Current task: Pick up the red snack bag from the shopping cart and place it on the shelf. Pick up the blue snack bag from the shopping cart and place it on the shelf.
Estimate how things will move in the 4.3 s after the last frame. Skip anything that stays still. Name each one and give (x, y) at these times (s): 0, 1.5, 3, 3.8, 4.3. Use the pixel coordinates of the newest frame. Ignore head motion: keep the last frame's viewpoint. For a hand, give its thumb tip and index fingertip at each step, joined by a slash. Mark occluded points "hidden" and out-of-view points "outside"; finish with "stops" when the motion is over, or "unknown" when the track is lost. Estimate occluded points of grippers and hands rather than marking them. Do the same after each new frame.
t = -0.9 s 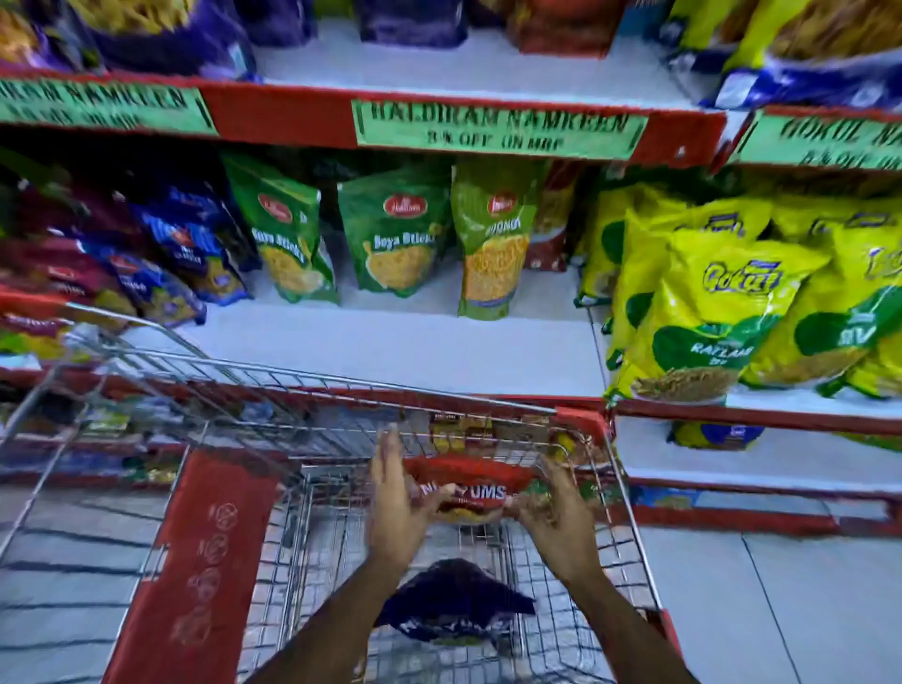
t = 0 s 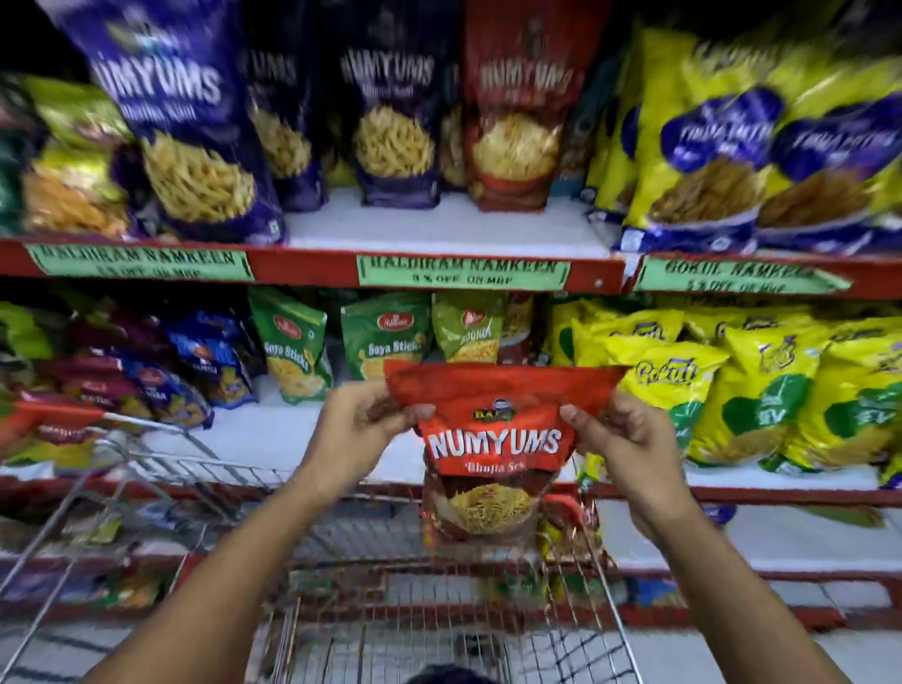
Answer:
red Numyums snack bag: (493, 451) (545, 118) stops
blue Numyums snack bag: (451, 676) hidden (436, 662) (323, 113) (331, 101)
left hand: (430, 414)/(436, 393) (502, 155)/(500, 152) (396, 642)/(401, 636) outside (245, 61)/outside
right hand: (565, 411)/(568, 409) (589, 162)/(570, 173) (492, 642)/(476, 625) outside (431, 57)/outside

